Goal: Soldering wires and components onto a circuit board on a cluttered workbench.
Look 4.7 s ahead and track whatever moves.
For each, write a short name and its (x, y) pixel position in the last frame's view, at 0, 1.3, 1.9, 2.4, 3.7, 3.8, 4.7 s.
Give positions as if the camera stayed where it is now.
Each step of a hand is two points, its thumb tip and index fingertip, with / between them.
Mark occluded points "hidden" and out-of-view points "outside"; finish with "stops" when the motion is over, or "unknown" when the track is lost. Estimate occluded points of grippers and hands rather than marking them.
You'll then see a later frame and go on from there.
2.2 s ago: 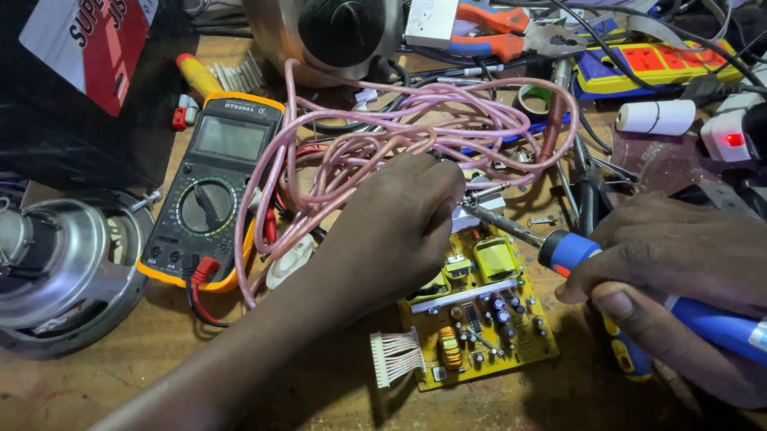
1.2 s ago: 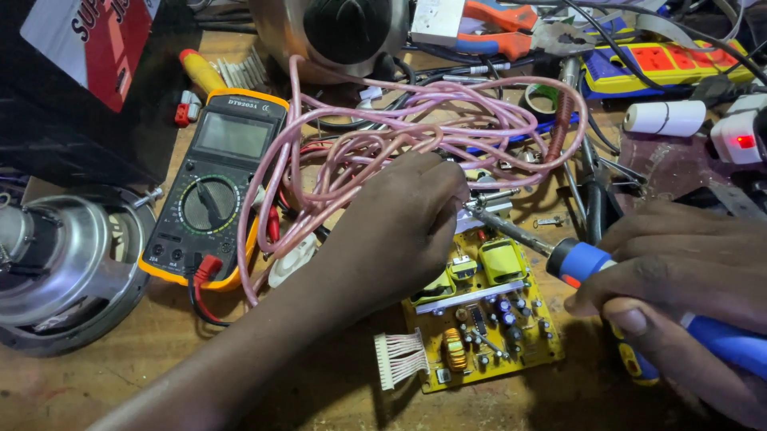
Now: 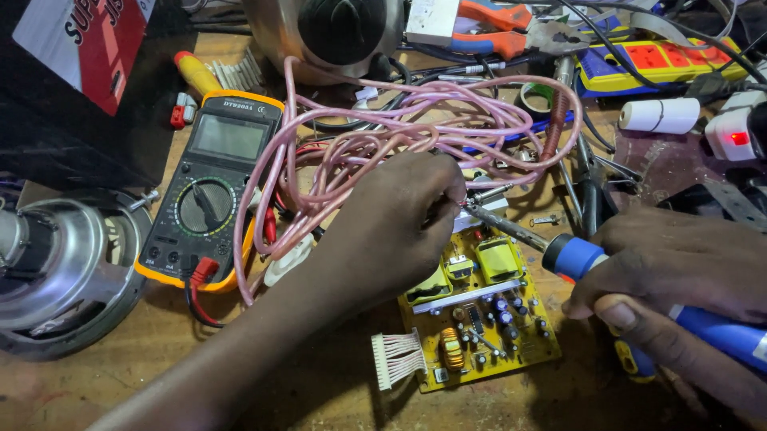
blue soldering iron: (635, 286) (628, 297) (624, 302) (637, 301) stops
left hand: (443, 210)/(447, 216) (454, 210)/(441, 220) (449, 220)/(444, 224) (451, 224)/(446, 223) (457, 213)/(450, 212) stops
right hand: (606, 303)/(566, 317) (599, 322)/(555, 318) (587, 326)/(552, 319) (617, 324)/(570, 320) (621, 328)/(573, 320) (624, 326)/(574, 318) (606, 320)/(562, 316)

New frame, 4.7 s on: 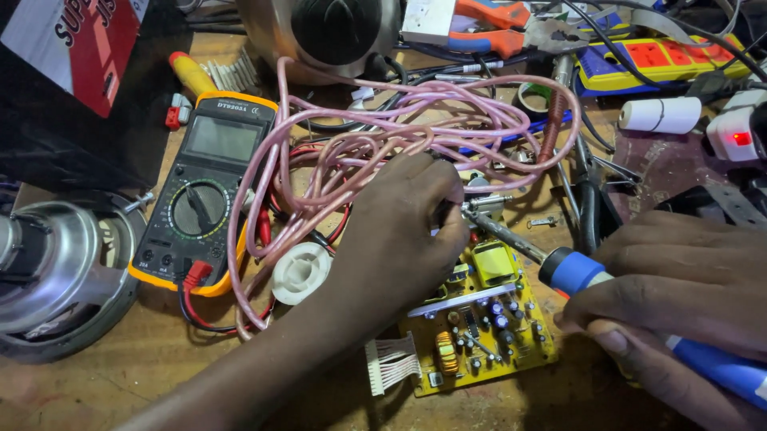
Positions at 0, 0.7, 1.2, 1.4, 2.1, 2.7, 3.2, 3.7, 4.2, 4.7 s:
white wall socket box: (427, 19) (427, 19) (427, 19) (427, 19) (427, 19) (427, 19) (427, 19) (427, 19) (427, 19) outside
left hand: (452, 215)/(451, 217) (445, 219)/(444, 217) (442, 222)/(451, 214) (441, 220)/(440, 219) (410, 239)/(440, 220) (432, 219)/(431, 222) (435, 215)/(432, 225) (405, 202)/(415, 197) (392, 87)/(413, 109) (425, 56)/(427, 71)
right hand: (601, 330)/(557, 325) (596, 326)/(548, 319) (593, 323)/(552, 322) (589, 327)/(553, 325) (584, 326)/(547, 321) (592, 319)/(551, 319) (597, 315)/(555, 318) (593, 310)/(556, 310) (600, 315)/(563, 318) (594, 326)/(565, 312)

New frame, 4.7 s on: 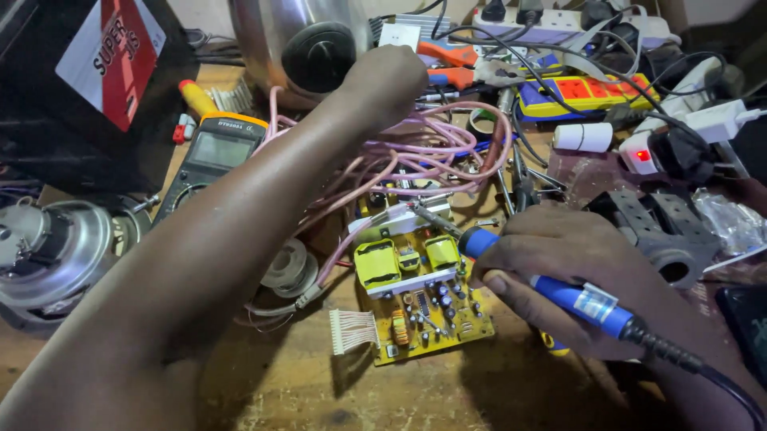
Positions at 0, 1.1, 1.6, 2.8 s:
metal tweezers: (548, 180) hidden (619, 47) (363, 204)
white wall socket box: (399, 40) (389, 66) stops
left hand: (396, 85)/(399, 98) (538, 155)/(546, 162) (616, 15)/(588, 37) (386, 213)/(383, 219)

